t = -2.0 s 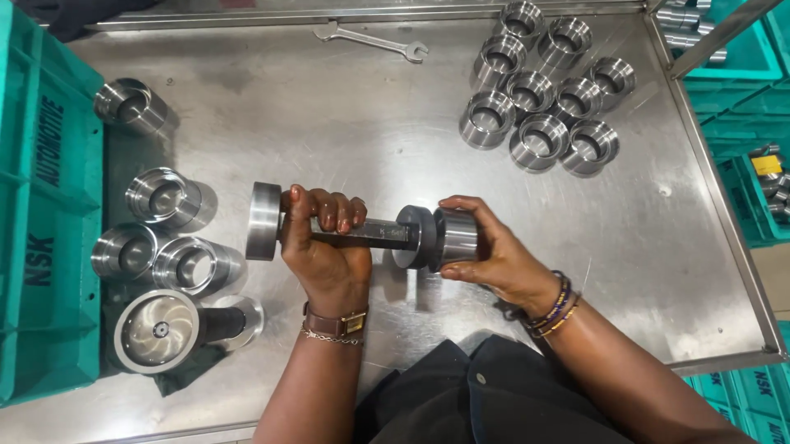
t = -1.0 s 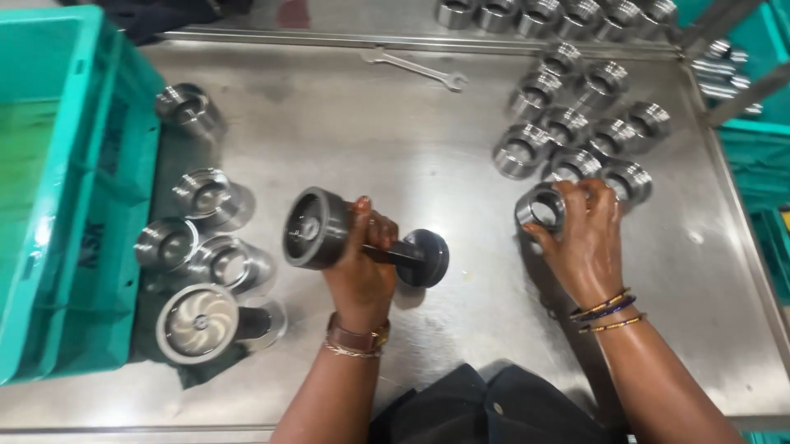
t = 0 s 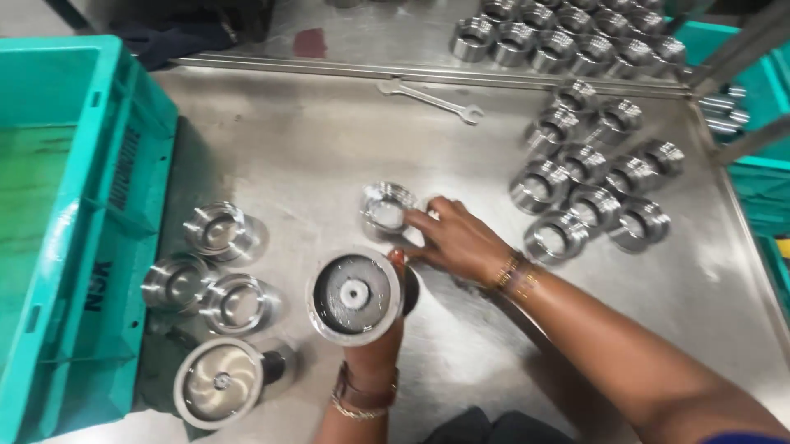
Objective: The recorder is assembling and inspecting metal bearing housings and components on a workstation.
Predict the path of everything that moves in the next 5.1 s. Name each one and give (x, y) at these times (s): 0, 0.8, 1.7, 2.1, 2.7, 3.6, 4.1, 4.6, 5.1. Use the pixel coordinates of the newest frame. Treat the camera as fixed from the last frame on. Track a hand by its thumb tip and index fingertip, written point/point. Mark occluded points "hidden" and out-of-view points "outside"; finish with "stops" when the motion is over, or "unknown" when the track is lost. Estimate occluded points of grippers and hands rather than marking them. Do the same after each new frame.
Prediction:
double-ended plug gauge: (368, 294) (434, 302) (427, 301) (422, 305) (397, 300) (393, 337) (422, 309) (445, 311) (440, 311)
steel bearing housing ring: (389, 210) (549, 322) (596, 315) (517, 329) (585, 319) (620, 279) stops
steel bearing housing ring: (217, 231) (217, 231) (217, 231) (217, 231) (217, 231) (239, 245) (518, 307) (525, 319) (545, 335)
left hand: (417, 264)/(409, 261) (481, 304)/(477, 291) (464, 289)/(456, 284) (378, 259)/(390, 287) (392, 263)/(391, 272) (422, 299)/(408, 288) (465, 297)/(452, 284) (487, 316)/(487, 298) (483, 314)/(484, 303)
right hand: (406, 260)/(401, 217) (527, 361)/(529, 285) (563, 356)/(582, 275) (504, 373)/(499, 290) (569, 343)/(589, 273) (294, 280)/(258, 248) (505, 351)/(514, 288) (518, 350)/(518, 285) (525, 381)/(530, 304)

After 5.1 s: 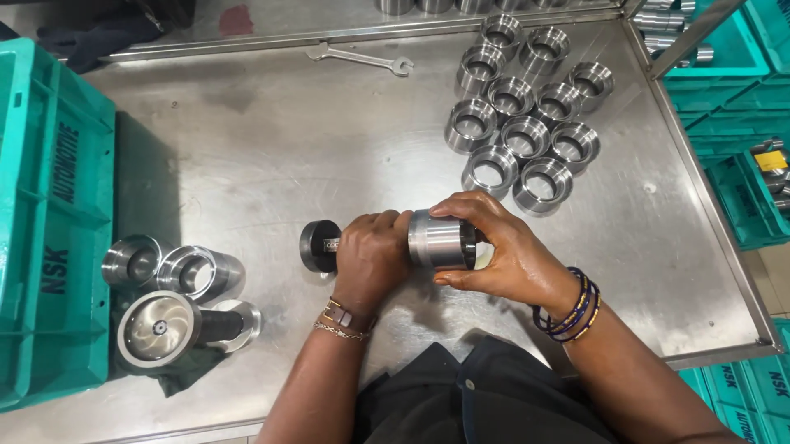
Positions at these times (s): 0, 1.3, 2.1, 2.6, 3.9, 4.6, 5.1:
double-ended plug gauge: (368, 242) (373, 241) (378, 247) (374, 248) (329, 239) (293, 242) (297, 280)
steel bearing housing ring: (449, 239) (478, 251) (461, 252) (453, 249) (448, 252) (435, 219) (423, 131)
left hand: (411, 239)/(408, 227) (414, 234)/(407, 219) (423, 245)/(415, 227) (424, 247)/(417, 229) (290, 202)/(298, 219) (273, 219)/(278, 232) (246, 231)/(244, 237)
right hand: (440, 286)/(434, 214) (478, 286)/(473, 220) (458, 298)/(448, 228) (449, 294)/(435, 229) (440, 288)/(436, 220) (411, 253)/(417, 188) (284, 265)/(256, 240)

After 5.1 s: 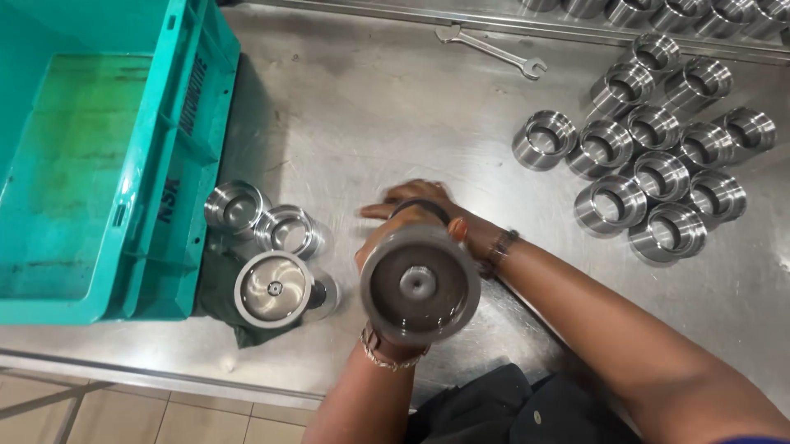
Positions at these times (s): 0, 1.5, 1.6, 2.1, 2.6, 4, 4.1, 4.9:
double-ended plug gauge: (420, 271) (477, 258) (476, 257) (480, 257) (483, 239) (403, 263) (404, 288) (474, 261)
steel bearing housing ring: (286, 231) (578, 279) (573, 278) (557, 273) (707, 270) (550, 196) stops
steel bearing housing ring: (235, 207) (235, 207) (235, 207) (235, 207) (235, 207) (235, 207) (235, 207) (570, 298)
left hand: (383, 210)/(377, 215) (520, 265)/(526, 252) (521, 267)/(526, 252) (524, 266)/(524, 258) (514, 233)/(493, 210) (400, 224)/(395, 215) (395, 224)/(389, 215) (522, 256)/(509, 237)
right hand: (384, 249)/(362, 217) (569, 325)/(580, 247) (565, 325)/(576, 247) (553, 317)/(566, 244) (654, 321)/(707, 231) (418, 253)/(414, 235) (367, 270)/(338, 227) (539, 327)/(563, 270)

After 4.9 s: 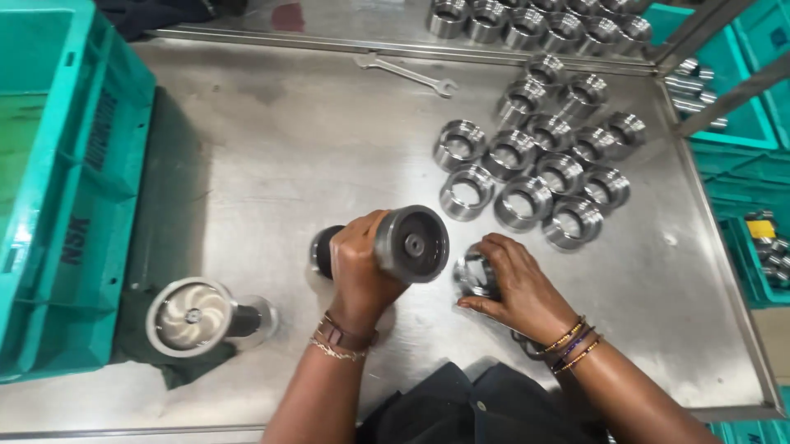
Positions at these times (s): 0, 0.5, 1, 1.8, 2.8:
double-ended plug gauge: (378, 248) (400, 254) (396, 259) (377, 251) (360, 243)
steel bearing housing ring: (479, 274) (512, 286) (479, 267) (497, 268) (504, 239)
left hand: (420, 238)/(405, 222) (440, 255)/(438, 236) (442, 261)/(441, 246) (365, 220)/(370, 230) (372, 224)/(373, 221)
right hand: (456, 305)/(470, 249) (505, 321)/(500, 265) (472, 311)/(469, 239) (488, 301)/(489, 233) (489, 269)/(518, 217)

